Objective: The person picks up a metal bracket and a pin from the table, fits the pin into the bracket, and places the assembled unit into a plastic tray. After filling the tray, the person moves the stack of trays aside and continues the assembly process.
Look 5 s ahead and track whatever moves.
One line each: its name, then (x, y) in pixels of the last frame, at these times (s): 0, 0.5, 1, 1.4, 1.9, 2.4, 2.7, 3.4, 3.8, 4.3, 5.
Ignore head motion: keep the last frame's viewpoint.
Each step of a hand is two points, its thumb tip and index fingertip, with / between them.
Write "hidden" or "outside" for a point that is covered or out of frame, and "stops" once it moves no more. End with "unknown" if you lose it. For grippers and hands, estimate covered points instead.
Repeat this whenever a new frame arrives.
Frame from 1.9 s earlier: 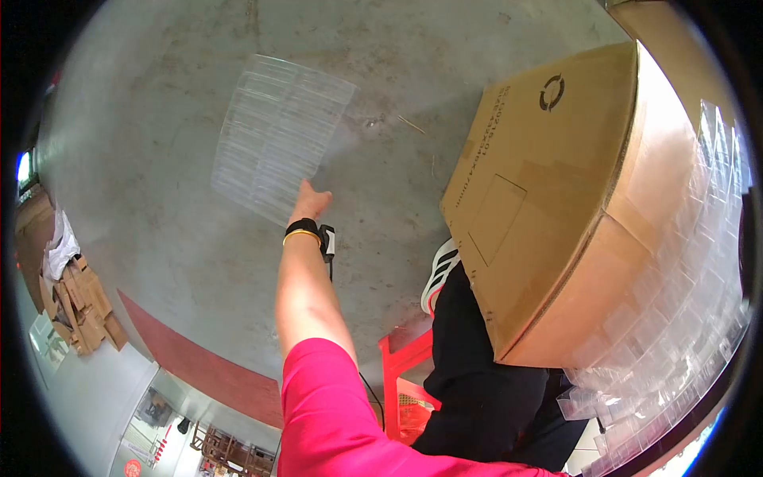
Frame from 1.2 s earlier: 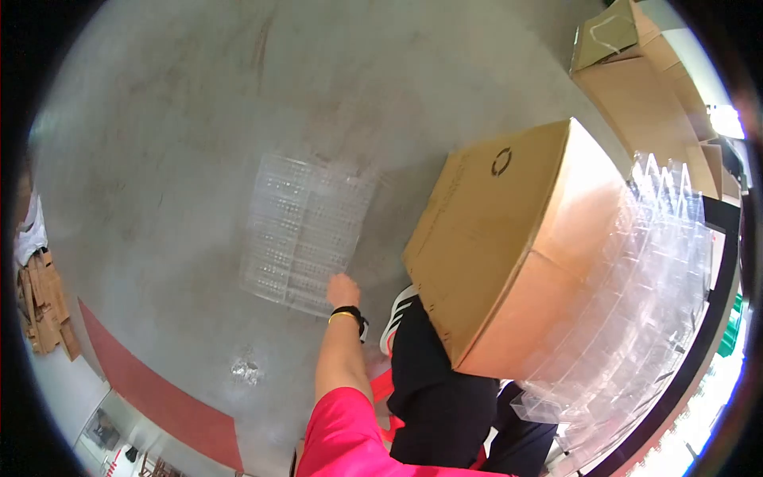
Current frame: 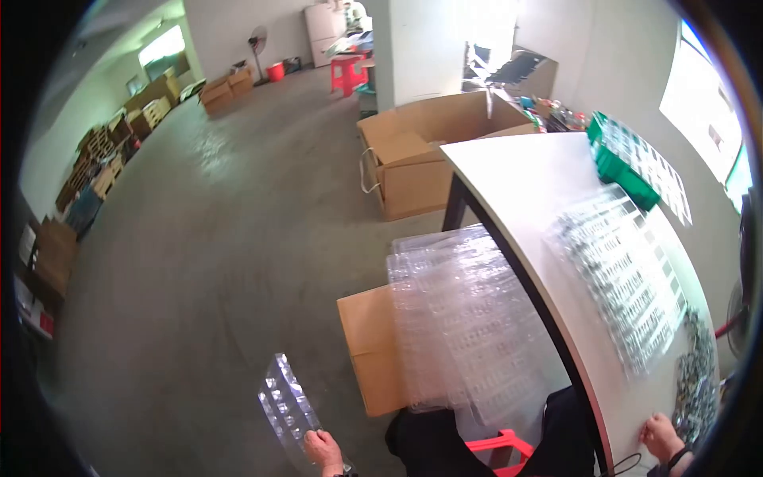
clear plastic tray: (290, 411) (334, 339) (422, 316) (428, 330) (428, 334) (424, 332) (423, 332) (403, 327) (393, 327) (377, 318) (392, 322)
stack of clear plastic trays: (471, 324) (471, 324) (471, 324) (471, 324) (471, 324) (471, 324) (471, 324) (467, 319) (462, 317) (454, 317) (451, 316)
thin metal pin: hidden hidden (658, 436) (660, 437) (560, 436) hidden hidden hidden hidden hidden hidden
left hand: (320, 431)/(319, 437) (385, 410)/(381, 419) (487, 339)/(472, 340) (535, 336)/(506, 327) (537, 337)/(511, 325) (531, 340)/(509, 326) (527, 343)/(506, 329) (492, 344)/(478, 329) (482, 346)/(469, 335) (453, 350)/(443, 341) (522, 351)/(508, 345)
right hand: (646, 423)/(645, 424) (647, 422)/(647, 424) (655, 442)/(653, 444) (657, 442)/(655, 445) (563, 443)/(556, 447) (554, 375)/(546, 374) (550, 367)/(542, 365) (542, 384)/(537, 384) (534, 360)/(530, 360) (513, 376)/(506, 375) (529, 367)/(525, 367)

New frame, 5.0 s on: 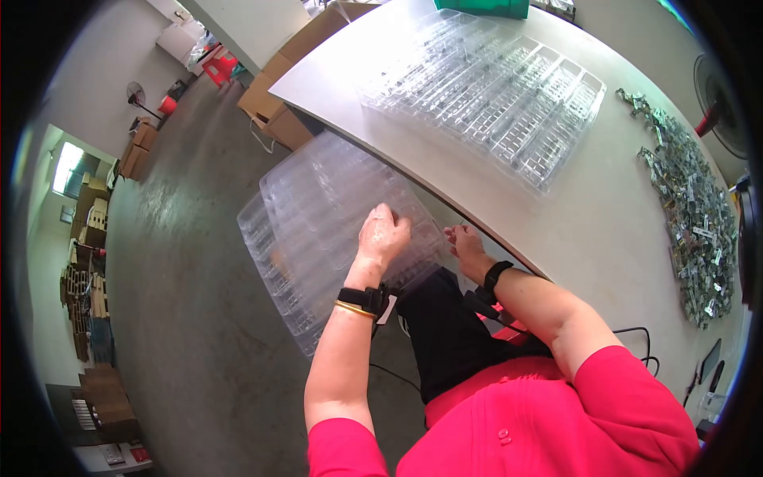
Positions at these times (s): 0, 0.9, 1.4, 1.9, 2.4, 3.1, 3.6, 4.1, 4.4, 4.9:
stack of clear plastic trays: (348, 215) (325, 213) (340, 207) (344, 207) (362, 198) stops
thin metal pin: hidden hidden hidden (444, 299) (631, 283) (651, 310) (646, 312) stops
left hand: (398, 216)/(386, 216) (371, 231)/(360, 232) (386, 201)/(377, 202) (377, 203)/(371, 197) (477, 181)/(474, 170) (656, 264)/(650, 253) (669, 240)/(662, 244) (672, 235)/(664, 240) stops
right hand: (452, 225)/(449, 227) (408, 244)/(407, 248) (423, 253)/(419, 259) (451, 299)/(459, 314) (635, 292)/(627, 300) (655, 317)/(646, 327) (652, 316)/(641, 329) (651, 315)/(642, 325) stops

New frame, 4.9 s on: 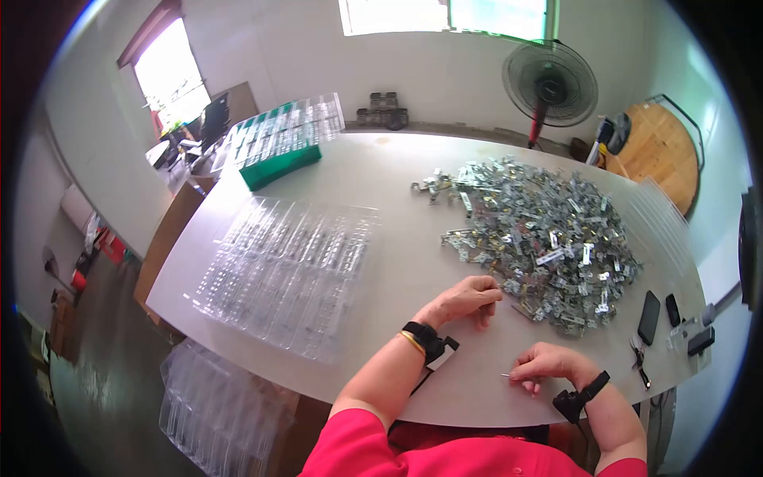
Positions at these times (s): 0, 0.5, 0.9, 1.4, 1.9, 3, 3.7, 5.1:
thin metal pin: (507, 376) (502, 374) (500, 371) (500, 359) (504, 369) (493, 368) (495, 371) (497, 269)
metal bracket: hidden hidden hidden hidden (464, 233) (489, 257) hidden (472, 277)
left hand: (502, 293)/(499, 301) (499, 293)/(497, 299) (497, 290)/(496, 297) (498, 286)/(496, 294) (464, 233)/(457, 227) (483, 260)/(483, 245) (542, 273)/(541, 268) (471, 263)/(484, 264)
right hand: (512, 375)/(514, 382) (508, 377)/(509, 385) (504, 373)/(506, 382) (511, 362)/(505, 370) (516, 371)/(510, 378) (502, 371)/(499, 377) (505, 374)/(501, 379) (504, 277)/(503, 280)

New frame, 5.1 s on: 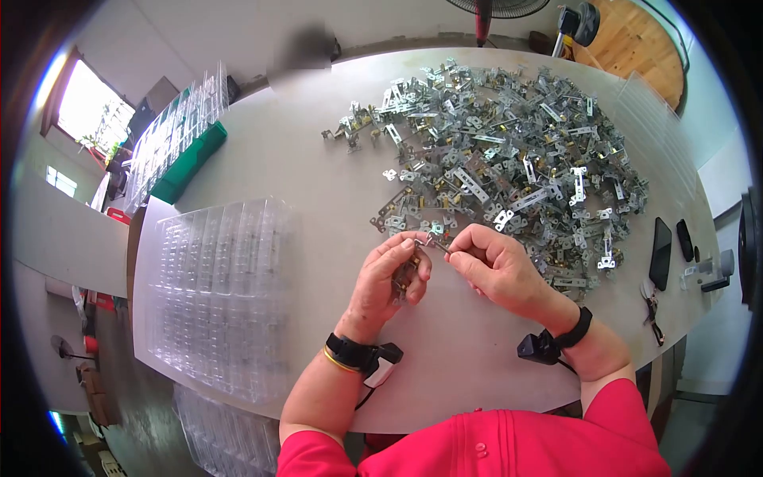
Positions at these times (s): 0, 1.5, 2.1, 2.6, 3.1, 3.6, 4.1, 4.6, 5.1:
thin metal pin: (444, 248) (453, 269) (456, 260) (454, 260) (458, 269) hidden hidden hidden hidden
metal bracket: (411, 260) (433, 279) (413, 274) (414, 274) (429, 287) (447, 293) (457, 300) (448, 286) (440, 280)
left hand: (406, 239)/(427, 236) (450, 272)/(449, 271) (414, 248)/(427, 249) (418, 250)/(426, 251) (438, 266)/(439, 265) (448, 281)/(450, 277) (458, 297)/(459, 288) (442, 279)/(446, 270) (437, 272)/(443, 262)
right hand: (456, 259)/(456, 262) (461, 275)/(464, 282) (470, 267)/(474, 268) (469, 272)/(472, 270) (472, 270)/(462, 267) (467, 268)/(466, 278) (488, 236)/(485, 242) (606, 119)/(610, 125) (657, 163)/(654, 159)

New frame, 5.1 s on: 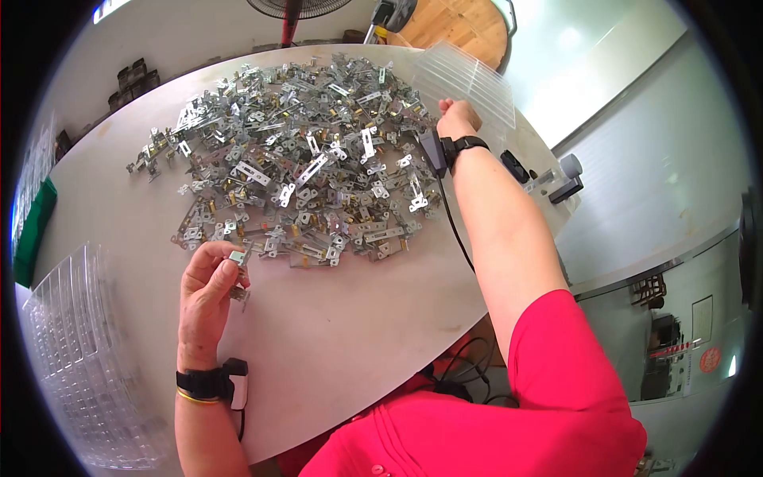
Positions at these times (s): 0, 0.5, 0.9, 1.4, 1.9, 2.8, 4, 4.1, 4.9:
thin metal pin: hidden hidden hidden hidden hidden (212, 157) (290, 212) (284, 214) (260, 252)
metal bracket: (238, 272) (237, 271) (238, 271) (234, 271) (224, 271) (214, 263) (267, 192) (260, 198) (254, 260)
left hand: (231, 263)/(236, 253) (228, 258)/(233, 249) (230, 259)/(233, 249) (229, 261)/(233, 251) (216, 256)/(223, 246) (194, 239)/(202, 231) (241, 172)/(256, 161) (232, 181)/(248, 168) (241, 253)/(262, 244)
right hand: (461, 104)/(457, 102) (465, 110)/(463, 104) (461, 104)/(459, 99) (426, 84)/(423, 81) (403, 72)/(402, 64) (220, 147)/(222, 161) (304, 209)/(299, 213) (298, 213)/(295, 216) (277, 247)/(270, 243)

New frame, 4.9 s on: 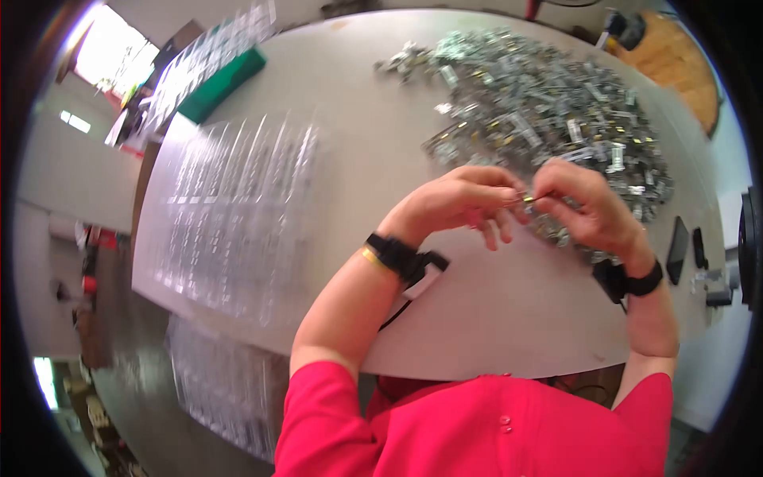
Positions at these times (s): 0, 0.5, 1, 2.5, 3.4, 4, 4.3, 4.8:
thin metal pin: (529, 200) (528, 200) (534, 162) (528, 174) (543, 159) (528, 169) (532, 167) (529, 175)
metal bracket: (517, 204) (517, 204) (485, 181) (523, 183) (503, 178) (495, 176) (497, 176) (507, 178)
left hand: (511, 192)/(524, 194) (523, 206)/(525, 204) (497, 165)/(504, 161) (510, 185)/(518, 170) (510, 170)/(514, 167) (502, 162)/(509, 157) (503, 164)/(509, 159) (510, 170)/(513, 165)
right hand: (545, 205)/(543, 199) (540, 203)/(539, 199) (545, 169)/(546, 165) (536, 179)/(535, 171) (554, 165)/(554, 165) (543, 179)/(544, 177) stops

